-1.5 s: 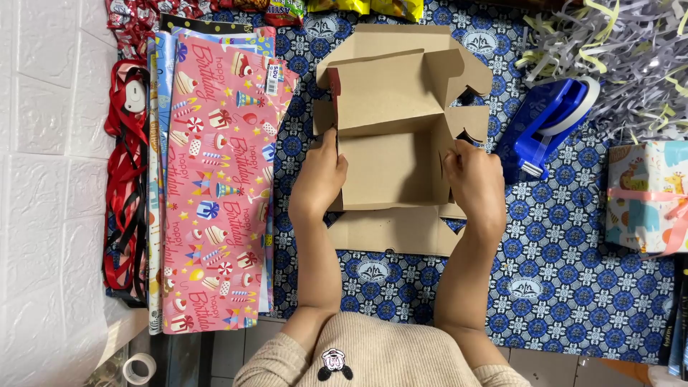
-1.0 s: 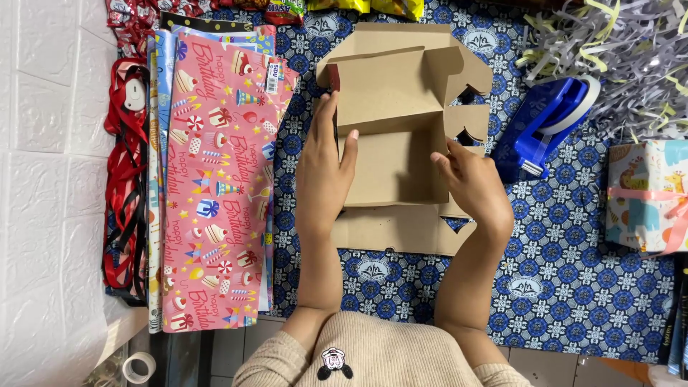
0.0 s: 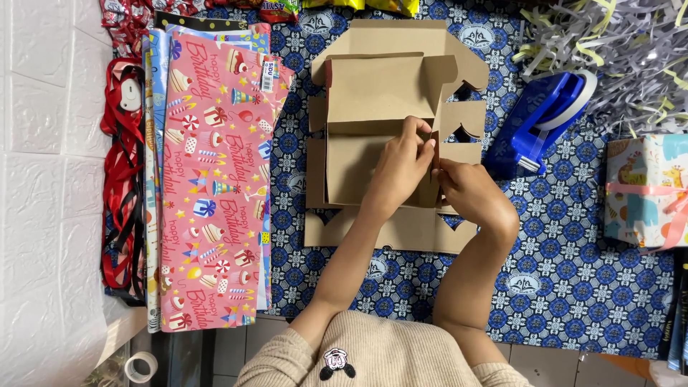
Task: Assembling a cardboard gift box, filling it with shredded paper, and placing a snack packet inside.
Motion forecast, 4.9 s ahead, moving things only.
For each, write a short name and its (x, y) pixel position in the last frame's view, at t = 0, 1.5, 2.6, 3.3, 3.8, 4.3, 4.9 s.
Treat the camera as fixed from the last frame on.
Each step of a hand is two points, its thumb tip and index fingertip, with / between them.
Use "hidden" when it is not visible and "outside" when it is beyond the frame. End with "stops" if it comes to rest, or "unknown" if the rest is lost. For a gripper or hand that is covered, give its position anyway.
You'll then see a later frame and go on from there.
folded cardboard gift box: (382, 134) (381, 138) (399, 113) stops
left hand: (432, 146)/(427, 133) (428, 155)/(411, 171) (346, 119)/(340, 103) (341, 133)/(339, 111) (341, 128)/(340, 108) (349, 109)/(340, 100) (361, 104)/(373, 85)
right hand: (437, 173)/(431, 167) (429, 169)/(433, 157) (447, 138)/(450, 123) (448, 136)/(448, 132) (445, 132)/(450, 132) (442, 120)/(456, 127) (437, 111)/(433, 88)

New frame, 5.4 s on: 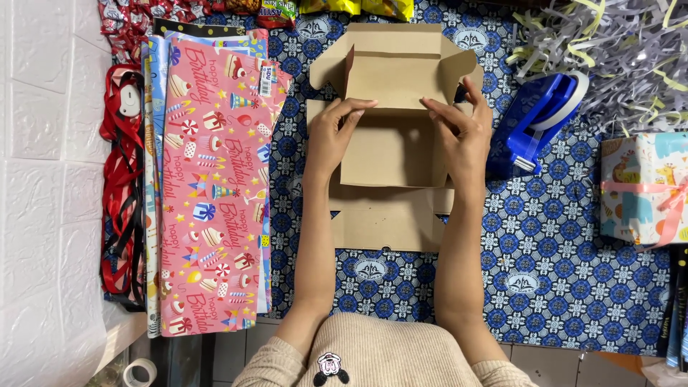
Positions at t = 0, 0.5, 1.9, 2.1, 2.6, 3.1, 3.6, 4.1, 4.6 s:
left hand: (362, 109)/(378, 101) (373, 109)/(383, 105) (380, 109)/(387, 107) (378, 109)/(387, 106) (359, 106)/(370, 96) stops
right hand: (435, 114)/(430, 96) (418, 111)/(407, 100) (395, 110)/(390, 99) (395, 109)/(391, 98) (426, 110)/(422, 97) (424, 114)/(420, 96) stops

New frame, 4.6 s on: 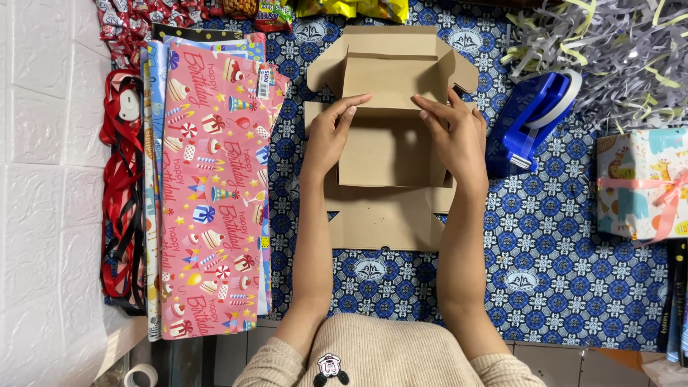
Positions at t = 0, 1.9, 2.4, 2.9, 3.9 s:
bunch of shredded paper: hidden hidden (578, 62) (436, 110) (421, 128)
left hand: (352, 106)/(372, 92) (354, 101)/(374, 87) (357, 104)/(369, 95) (352, 106)/(370, 92) (430, 161)/(435, 87)

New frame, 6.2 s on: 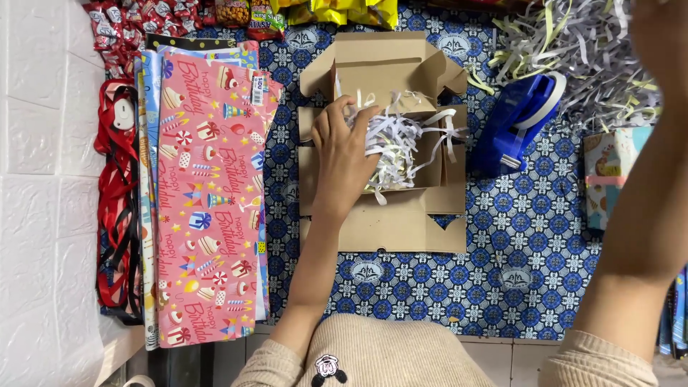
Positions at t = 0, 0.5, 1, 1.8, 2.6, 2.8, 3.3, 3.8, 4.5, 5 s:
bunch of shredded paper: (396, 147) (394, 146) (392, 145) (386, 149) (389, 154) (390, 153) (387, 157) (394, 158) (383, 150) (384, 158)
pale yellow paper strip: (480, 83) hidden hidden (450, 67) (378, 191) (378, 191) (379, 188) hidden hidden hidden
left hand: (373, 154)/(374, 112) (384, 171)/(383, 128) (390, 168)/(385, 155) (367, 149)/(379, 143) (384, 169)/(374, 154) (381, 153)/(377, 144) (368, 132)/(357, 115) (388, 160)/(390, 159) (389, 177)/(383, 170) (384, 168)/(386, 160)
right hand: (587, 32)/outside (491, 87)/(484, 78) (470, 105)/(472, 82) (457, 105)/(455, 90) (430, 134)/(418, 116) (418, 135)/(398, 117) (397, 176)/(391, 162) (435, 145)/(443, 112) (393, 164)/(378, 150) (403, 159)/(389, 148)

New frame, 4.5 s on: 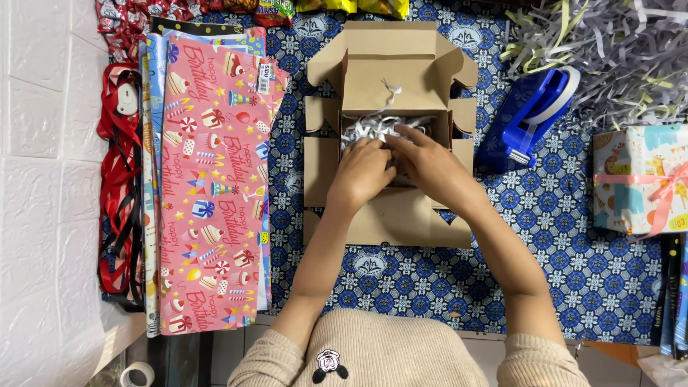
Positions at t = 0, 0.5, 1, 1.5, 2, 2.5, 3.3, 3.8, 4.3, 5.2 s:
bunch of shredded paper: (391, 142) (392, 150) (389, 148) (387, 148) (392, 146) (377, 154) (388, 158) (383, 162) (381, 163) (392, 157)
left hand: (395, 170)/(389, 163) (392, 160)/(394, 152) (365, 137)/(373, 136) (361, 143)/(365, 140) (359, 148)/(361, 143) (353, 146)/(354, 145) (385, 155)/(374, 150) (361, 142)/(373, 124) (343, 151)/(345, 151) (344, 156)/(349, 158)
right hand: (401, 156)/(386, 141) (412, 150)/(397, 140) (392, 163)/(382, 160) (395, 158)/(387, 157) (370, 171)/(369, 169) (388, 138)/(387, 121) (392, 169)/(393, 144) (400, 165)/(391, 148) (380, 165)/(366, 141) (345, 196)/(345, 191)

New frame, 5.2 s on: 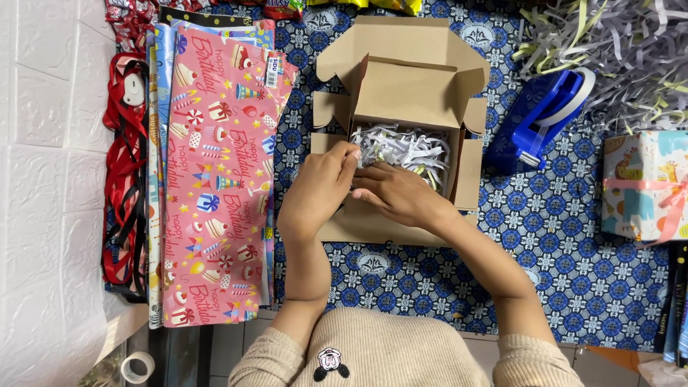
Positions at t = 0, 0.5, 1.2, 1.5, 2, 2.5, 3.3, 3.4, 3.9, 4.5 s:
left hand: (352, 154)/(357, 155) (387, 151)/(391, 154) (384, 158)/(390, 153) (378, 143)/(390, 143) (378, 145)/(392, 140) (393, 160)/(388, 173) (367, 158)/(382, 150) (359, 149)/(375, 141) (347, 152)/(353, 147) (356, 147)/(367, 142)
right hand: (352, 194)/(352, 188) (414, 148)/(404, 167) (405, 154)/(426, 185) (389, 162)/(396, 168) (403, 178)/(396, 170) (412, 157)/(405, 152) (428, 158)/(408, 148) (419, 162)/(403, 153) (348, 200)/(348, 182) (378, 171)/(380, 171)

